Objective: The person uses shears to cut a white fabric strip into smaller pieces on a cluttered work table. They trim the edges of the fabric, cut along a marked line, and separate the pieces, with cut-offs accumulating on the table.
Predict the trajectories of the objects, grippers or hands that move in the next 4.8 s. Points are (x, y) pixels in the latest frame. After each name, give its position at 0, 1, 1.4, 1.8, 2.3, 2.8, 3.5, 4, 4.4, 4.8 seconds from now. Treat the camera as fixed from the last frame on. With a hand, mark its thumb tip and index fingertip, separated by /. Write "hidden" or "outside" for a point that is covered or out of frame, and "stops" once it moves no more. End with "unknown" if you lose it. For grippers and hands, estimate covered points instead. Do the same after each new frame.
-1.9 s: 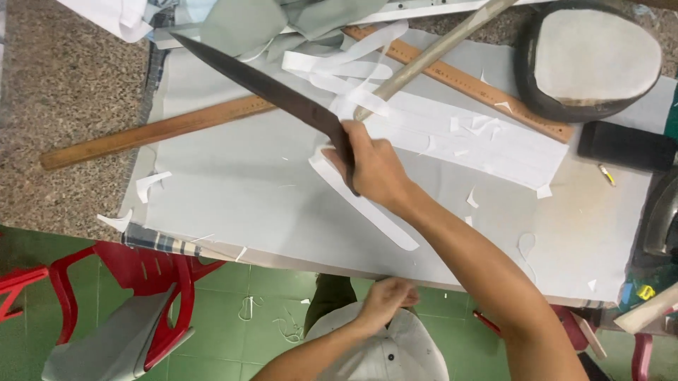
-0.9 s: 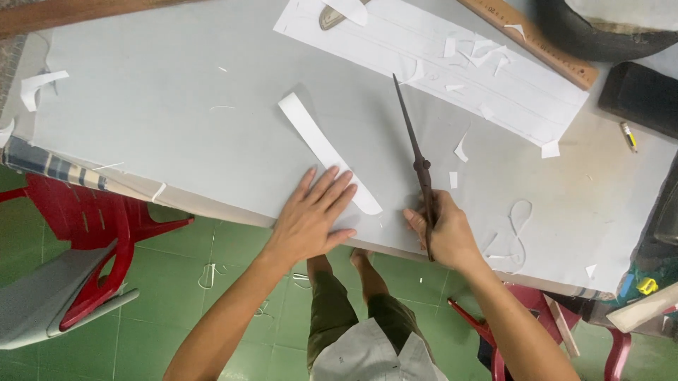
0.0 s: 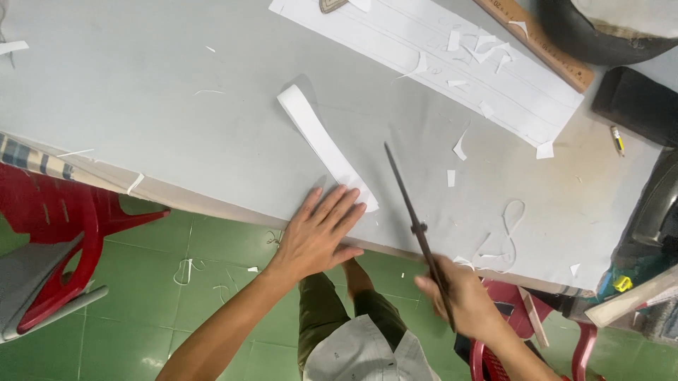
large dark tailor's shears: (418, 230) (407, 274) (408, 273) (412, 276) (410, 274) (412, 269) (411, 264) stops
right hand: (418, 282)/(419, 273) (407, 323)/(408, 313) (408, 322)/(411, 315) (414, 323)/(414, 315) (411, 321)/(415, 314) (418, 319)/(420, 316) (415, 314)/(426, 317) (415, 313)/(428, 317) (417, 311)/(431, 318) (420, 311)/(430, 308)

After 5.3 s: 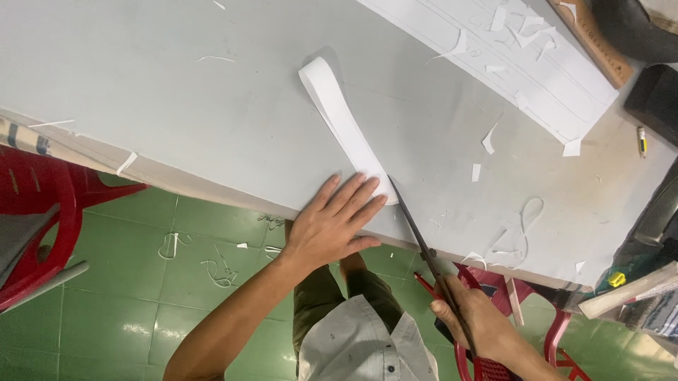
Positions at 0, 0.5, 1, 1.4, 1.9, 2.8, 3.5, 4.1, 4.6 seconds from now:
large dark tailor's shears: (428, 254) (447, 169) (423, 145) (424, 145) (424, 145) (426, 145) (424, 151) (433, 297) (422, 273)
left hand: (386, 243)/(386, 193) (383, 235)/(392, 188) (383, 237)/(389, 192) (379, 231)/(383, 180) (379, 236)/(384, 187) (370, 220)/(369, 167) (384, 248)/(389, 198) stops
right hand: (431, 304)/(442, 310) (418, 221)/(438, 208) (392, 201)/(427, 194) (391, 200)/(428, 190) (392, 200)/(429, 190) (389, 202)/(430, 188) (394, 204)/(431, 192) (444, 347)/(426, 323) (428, 327)/(421, 313)

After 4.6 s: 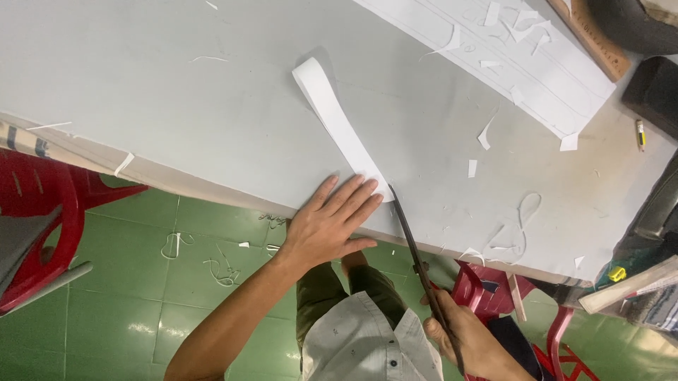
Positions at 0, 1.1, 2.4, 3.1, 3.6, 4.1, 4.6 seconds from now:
large dark tailor's shears: (421, 269) (426, 267) (427, 265) (432, 260) (427, 251) stops
left hand: (382, 244)/(382, 192) (382, 244)/(382, 194) (381, 245)/(381, 193) (382, 239)/(373, 182) stops
right hand: (426, 323)/(420, 309) (436, 317)/(433, 315) (435, 314)/(436, 314) (449, 310)/(440, 301) (432, 301)/(440, 294) (432, 298)/(439, 296) (433, 295)/(438, 293)

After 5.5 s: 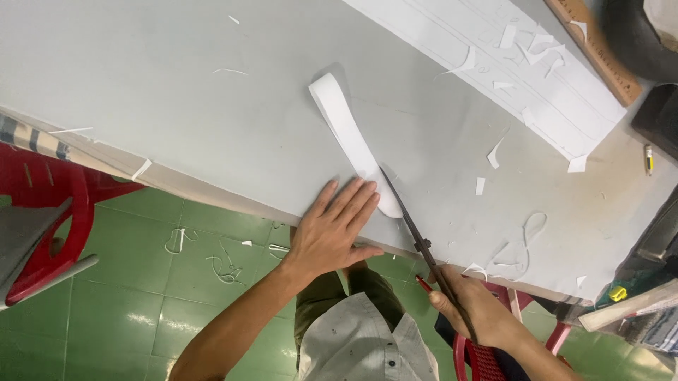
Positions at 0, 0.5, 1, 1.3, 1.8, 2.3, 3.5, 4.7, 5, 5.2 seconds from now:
large dark tailor's shears: (423, 246) (420, 243) (420, 243) (421, 241) (412, 233) (412, 229) (435, 298) (426, 279) stops
left hand: (387, 252)/(379, 191) (380, 235)/(371, 174) (380, 233)/(370, 173) (380, 234)/(369, 172) (379, 234)/(369, 172) (380, 234)/(369, 171) (392, 252)/(391, 202) stops
right hand: (431, 293)/(442, 299) (430, 291)/(434, 294) (425, 288)/(438, 298) (429, 289)/(443, 296) (416, 280)/(425, 285) (418, 276)/(425, 280) (445, 350)/(437, 327) (428, 328)/(424, 315) (430, 327)/(430, 321) (430, 325)/(432, 325)

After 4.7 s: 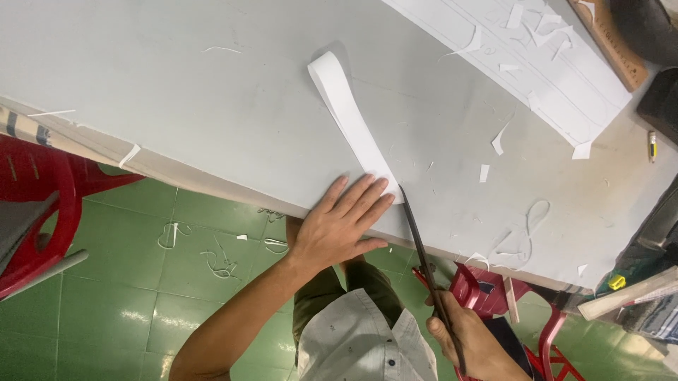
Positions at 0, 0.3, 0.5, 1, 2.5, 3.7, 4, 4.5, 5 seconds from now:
large dark tailor's shears: (427, 271) (428, 269) (429, 268) (432, 265) (566, 88) (521, 201) (563, 289) outside outside
wide white fabric strip with marked lines: (497, 30) (497, 30) (497, 30) (497, 30) (461, 70) (383, 174) (390, 281) outside (517, 257)
left hand: (393, 244)/(393, 193) (394, 245)/(393, 192) (393, 245)/(393, 193) (393, 244)/(393, 193) (381, 119)/(368, 47) (325, 157)/(320, 157) (296, 237)/(272, 239) (531, 352)/(534, 328) (448, 185)/(508, 163)
right hand: (430, 320)/(424, 307) (432, 319)/(430, 313) (432, 318)/(433, 317) (438, 316)/(438, 318) (547, 130)/(575, 114) (473, 227)/(499, 218) (511, 331)/(519, 315) outside (580, 345)/(615, 335)

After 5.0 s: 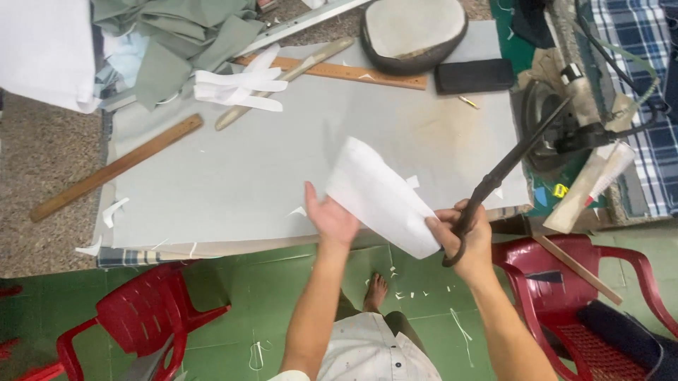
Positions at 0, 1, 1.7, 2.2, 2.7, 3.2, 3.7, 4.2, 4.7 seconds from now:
large dark tailor's shears: (492, 182) (355, 92) (294, 118) (318, 125) (350, 124) (423, 182) (415, 211) (411, 221) (404, 224)
wide white fabric strip with marked lines: (379, 197) (277, 148) (227, 102) (196, 138) (203, 136) (280, 162) (291, 166) (300, 174) (305, 176)
left hand: (305, 179)/(342, 158) (250, 153)/(224, 124) (141, 39)/(146, 41) (148, 116)/(108, 116) (349, 213)/(334, 199) (385, 196)/(344, 188) (371, 224)/(379, 218) (365, 214)/(373, 217) (365, 216)/(374, 218)
right hand: (428, 221)/(455, 207) (347, 140)/(358, 120) (272, 198)/(281, 151) (307, 162)/(323, 155) (358, 152)/(369, 148) (452, 199)/(448, 202) (444, 220)/(442, 230) (435, 233)/(429, 243) (424, 238)/(424, 247)

